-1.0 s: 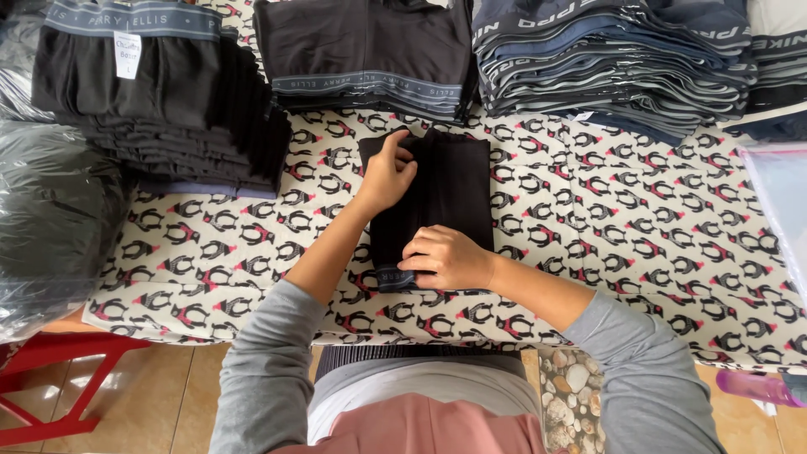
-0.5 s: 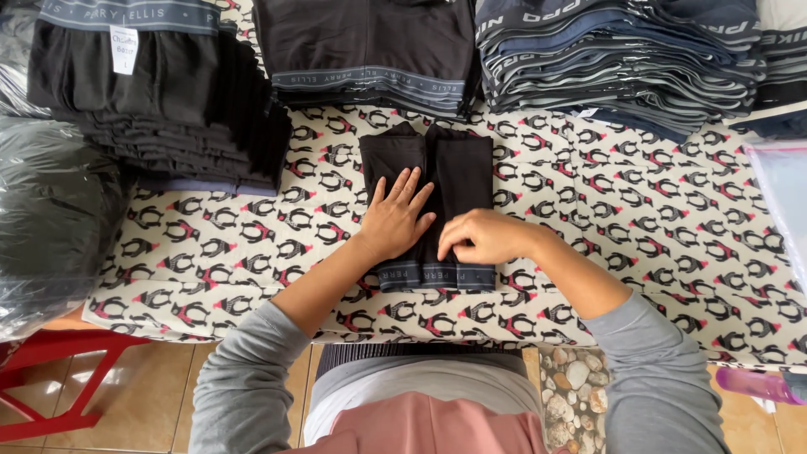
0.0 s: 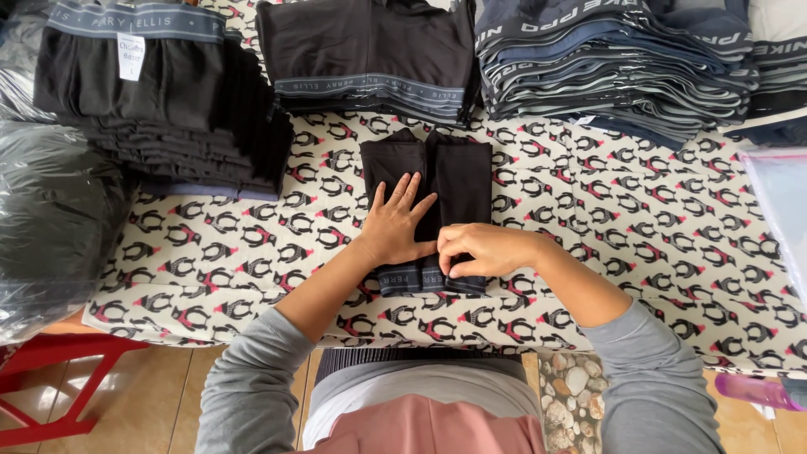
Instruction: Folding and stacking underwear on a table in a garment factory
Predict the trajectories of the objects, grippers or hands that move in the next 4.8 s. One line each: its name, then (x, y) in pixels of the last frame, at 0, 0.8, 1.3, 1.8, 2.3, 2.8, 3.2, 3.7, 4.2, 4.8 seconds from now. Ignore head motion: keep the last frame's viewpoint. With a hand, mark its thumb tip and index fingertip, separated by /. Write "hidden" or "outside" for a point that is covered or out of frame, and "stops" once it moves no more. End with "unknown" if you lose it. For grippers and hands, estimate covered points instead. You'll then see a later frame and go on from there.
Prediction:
left hand: (438, 248)/(433, 196) (442, 167)/(433, 167) (441, 200)/(432, 172) (455, 253)/(435, 206) (455, 253)/(440, 210) (456, 252)/(440, 212) (455, 254)/(441, 210) (454, 254)/(441, 213) (454, 254)/(442, 213) (435, 285)/(436, 269)
right hand: (452, 276)/(450, 275) (449, 283)/(455, 278) (444, 270)/(453, 252) (440, 207)/(436, 168) (419, 143)/(420, 137) (365, 149)/(366, 143) (363, 128)/(370, 124) (370, 164)/(369, 163) (417, 176)/(404, 152) (445, 247)/(437, 233)

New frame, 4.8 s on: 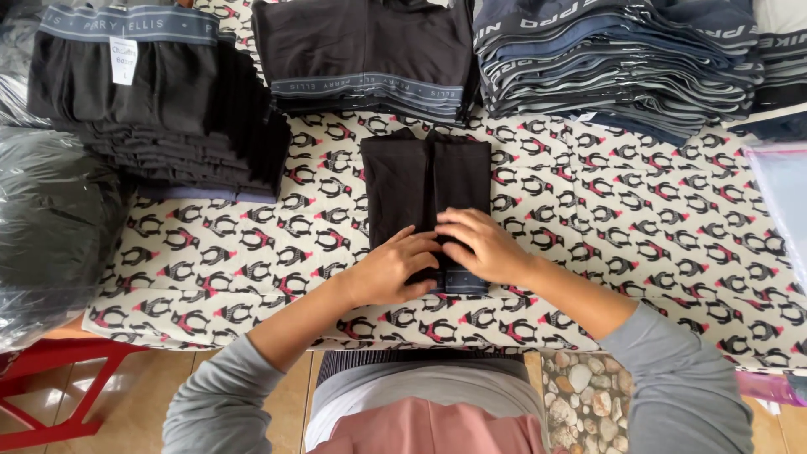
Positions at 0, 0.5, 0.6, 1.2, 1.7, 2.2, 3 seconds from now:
left hand: (434, 285)/(435, 269) (423, 297)/(422, 282) (422, 296)/(422, 282) (415, 295)/(420, 271) (413, 294)/(413, 282) (409, 292)/(413, 281) (377, 284)/(403, 282)
right hand: (444, 247)/(437, 232) (440, 286)/(451, 278) (441, 286)/(452, 279) (445, 294)/(455, 280) (447, 297)/(458, 279) (449, 292)/(462, 281) (503, 283)/(459, 280)

